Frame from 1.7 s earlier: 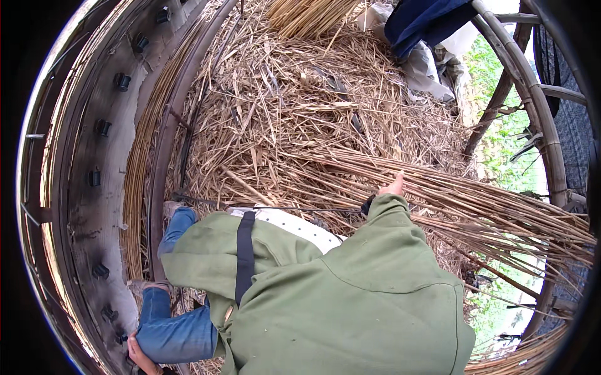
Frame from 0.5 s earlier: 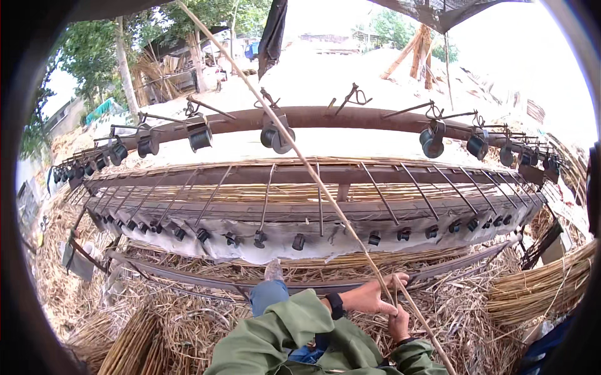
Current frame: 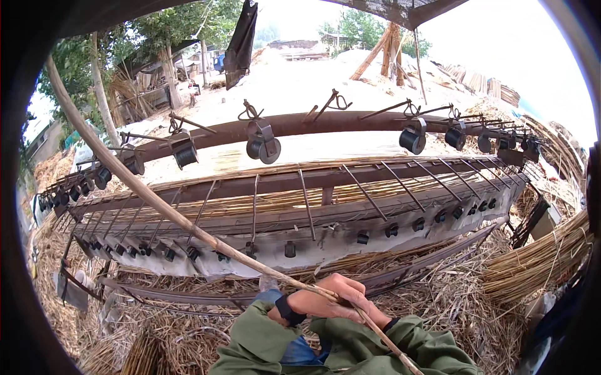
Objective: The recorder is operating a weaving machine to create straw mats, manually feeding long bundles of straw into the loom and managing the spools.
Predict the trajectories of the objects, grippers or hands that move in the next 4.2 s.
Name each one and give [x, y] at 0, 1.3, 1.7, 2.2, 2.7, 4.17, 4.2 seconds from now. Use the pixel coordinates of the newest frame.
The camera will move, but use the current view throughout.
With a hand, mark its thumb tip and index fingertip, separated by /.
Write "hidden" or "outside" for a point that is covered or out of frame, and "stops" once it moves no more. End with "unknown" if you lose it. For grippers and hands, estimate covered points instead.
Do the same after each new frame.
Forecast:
long reed stalk: [272, 273] [397, 207] [398, 196] [407, 184] [407, 179] [318, 177] [318, 176]
left hand: [356, 321]/[367, 312] [164, 231]/[169, 234] [169, 228]/[178, 228] [262, 212]/[280, 212] [214, 205]/[228, 207] [246, 254]/[248, 250] [241, 270]/[243, 266]
right hand: [349, 313]/[347, 307] [452, 200]/[451, 194] [439, 193]/[440, 191] [445, 175]/[445, 174] [438, 172]/[437, 169] [433, 167]/[431, 164] [433, 166]/[431, 166]

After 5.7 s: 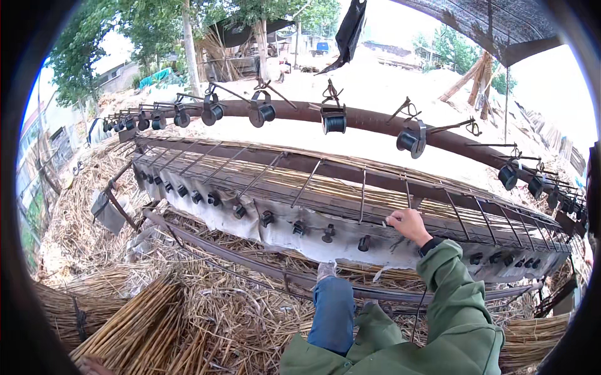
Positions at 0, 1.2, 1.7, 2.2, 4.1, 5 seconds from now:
long reed stalk: hidden [391, 304] [352, 233] [351, 228] hidden hidden
loom's long metal lever bar: [347, 291] [347, 291] [347, 291] [347, 291] [414, 292] [396, 292]
left hand: [85, 356]/[85, 350] [308, 286]/[312, 280] [322, 224]/[324, 220] [328, 225]/[331, 218] [338, 280]/[337, 277] [348, 281]/[344, 275]
right hand: [389, 219]/[392, 221] [536, 288]/[533, 288] [452, 263]/[444, 259] [504, 276]/[495, 273] [390, 324]/[388, 322] [379, 324]/[377, 322]

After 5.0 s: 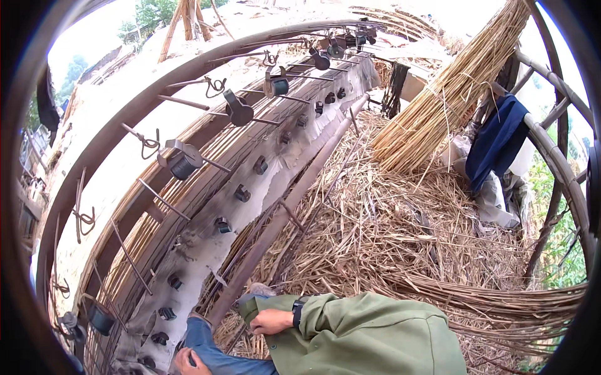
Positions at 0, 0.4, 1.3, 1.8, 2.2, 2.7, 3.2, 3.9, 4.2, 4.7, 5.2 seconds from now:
long reed stalk: hidden hidden hidden hidden outside outside [143, 353] [150, 355] [146, 246] [161, 189] hidden
loom's long metal lever bar: [246, 267] [226, 305] stops
left hand: [191, 352]/[186, 349] [198, 362]/[195, 360] unknown
right hand: [256, 333]/[255, 331] [217, 313]/[213, 311] unknown

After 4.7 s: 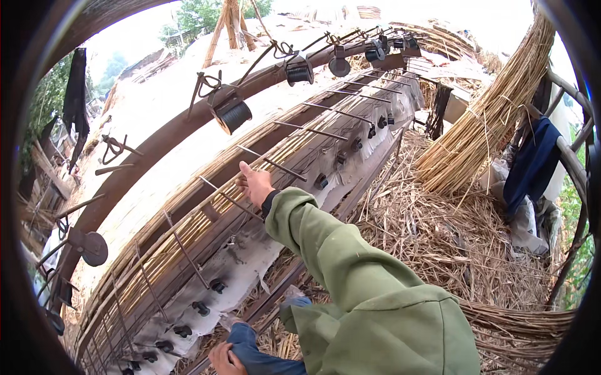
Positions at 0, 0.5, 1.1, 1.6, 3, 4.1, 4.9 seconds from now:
loom's long metal lever bar: [286, 281] [286, 281] [245, 342] [249, 319] [269, 298] stops
left hand: [229, 352]/[228, 345] [231, 353]/[230, 347] [243, 333]/[239, 330] [240, 336]/[236, 335] unknown
right hand: [242, 162]/[242, 171] [240, 255]/[244, 260] [310, 299]/[313, 300] [297, 308]/[298, 306] [236, 352]/[233, 345] outside unknown

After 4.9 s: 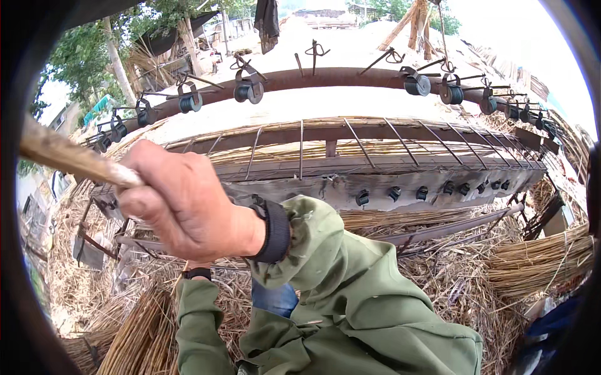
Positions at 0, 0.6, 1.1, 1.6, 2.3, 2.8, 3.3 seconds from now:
long reed stalk: [103, 169] [350, 230] [306, 250] [235, 197] [277, 209] [402, 134] [376, 129]
left hand: [201, 235]/[197, 233] [268, 268]/[265, 258] [265, 251]/[263, 243] [189, 196]/[188, 188] [227, 206]/[228, 198] [267, 225]/[265, 210] [278, 238]/[278, 231]
right hand: [131, 204]/[137, 191] [445, 168]/[433, 173] [521, 188]/[517, 193] [408, 211]/[398, 209] [459, 215]/[453, 210] [441, 131]/[435, 130] [412, 131]/[408, 139]

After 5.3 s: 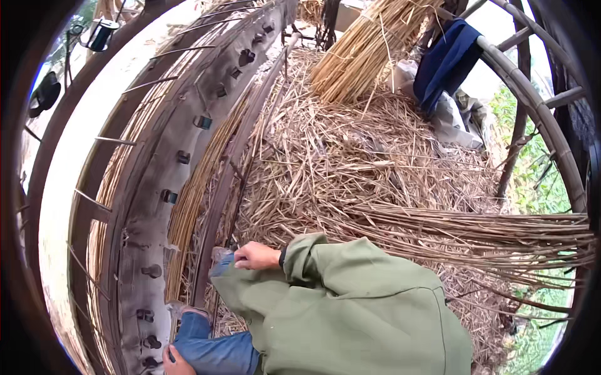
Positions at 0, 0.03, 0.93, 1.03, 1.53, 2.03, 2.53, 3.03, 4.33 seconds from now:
long reed stalk: hidden hidden [441, 219] [443, 217] [423, 198] [377, 158] [258, 79] hidden [146, 186]
left hand: [174, 352]/[164, 339] [172, 351]/[164, 341] [162, 337]/[159, 337] [162, 338]/[159, 337] [172, 337]/[170, 337] [173, 337]/[170, 338] [174, 346]/[172, 345] [173, 361]/[161, 355] outside
right hand: [240, 267]/[240, 264] [247, 259]/[248, 256] [442, 213]/[438, 216] [446, 211]/[442, 212] [315, 199]/[313, 201] [269, 197]/[268, 194] [263, 113]/[257, 101] [148, 356]/[151, 350] [159, 134]/[150, 126]

